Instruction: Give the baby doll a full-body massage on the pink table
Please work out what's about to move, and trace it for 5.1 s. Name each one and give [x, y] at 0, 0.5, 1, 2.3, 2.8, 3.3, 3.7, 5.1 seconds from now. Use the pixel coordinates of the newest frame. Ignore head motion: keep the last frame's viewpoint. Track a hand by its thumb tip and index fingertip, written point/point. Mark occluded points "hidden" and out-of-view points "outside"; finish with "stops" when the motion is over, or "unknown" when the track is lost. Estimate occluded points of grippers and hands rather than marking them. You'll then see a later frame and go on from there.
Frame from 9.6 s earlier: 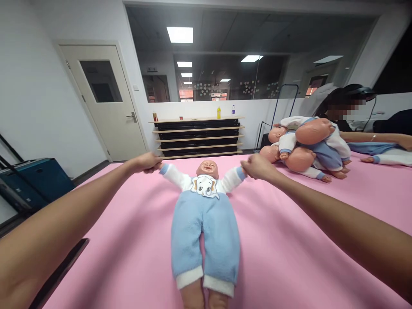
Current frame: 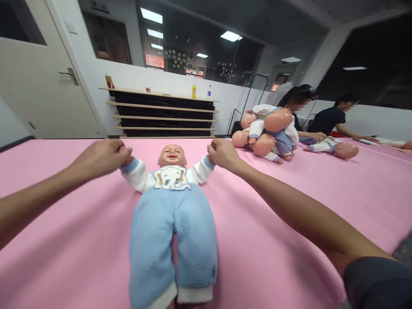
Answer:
baby doll in blue and white elephant romper: [173, 204] [172, 202] [176, 205] [174, 201] [177, 201] [177, 201] [172, 195] [178, 205]
left hand: [130, 152]/[123, 159] [120, 218]/[114, 218] [153, 155]/[148, 154] [124, 222]/[120, 224] [147, 150]/[145, 150] [152, 159]/[151, 159] [120, 163]/[116, 171] [157, 164]/[154, 160]
right hand: [209, 146]/[211, 151] [222, 197]/[222, 195] [198, 153]/[200, 152] [218, 202]/[221, 201] [198, 149]/[200, 151] [193, 159]/[194, 160] [216, 162]/[215, 158] unknown

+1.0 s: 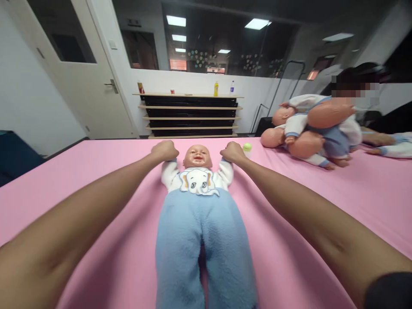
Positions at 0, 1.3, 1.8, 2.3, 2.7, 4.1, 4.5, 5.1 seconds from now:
baby doll in blue and white elephant romper: [202, 209] [201, 208] [202, 205] [202, 204] [199, 202] [202, 208] [200, 200] [200, 202]
left hand: [179, 156]/[175, 154] [153, 225]/[149, 226] [174, 150]/[172, 150] [178, 159]/[177, 159] [150, 164]/[147, 172] [182, 164]/[180, 159] [174, 148]/[170, 152] [153, 207]/[145, 208]
right hand: [225, 154]/[227, 153] [251, 214]/[255, 213] [226, 150]/[227, 152] [219, 160]/[220, 161] [250, 166]/[248, 161] unknown

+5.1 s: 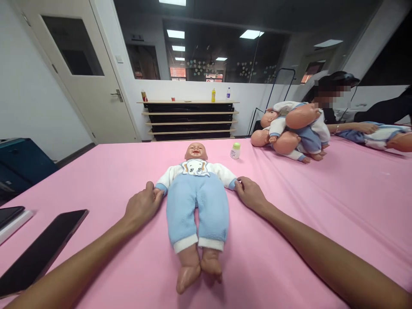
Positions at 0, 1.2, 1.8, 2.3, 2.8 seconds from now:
left hand: [161, 190]/[155, 192] [148, 191]/[140, 177] [181, 274]/[187, 247] [154, 266]/[156, 237] [142, 227]/[135, 218]
right hand: [236, 182]/[237, 183] [246, 180]/[245, 172] [243, 181]/[242, 175] [245, 175]/[244, 171] [234, 148]/[235, 152]

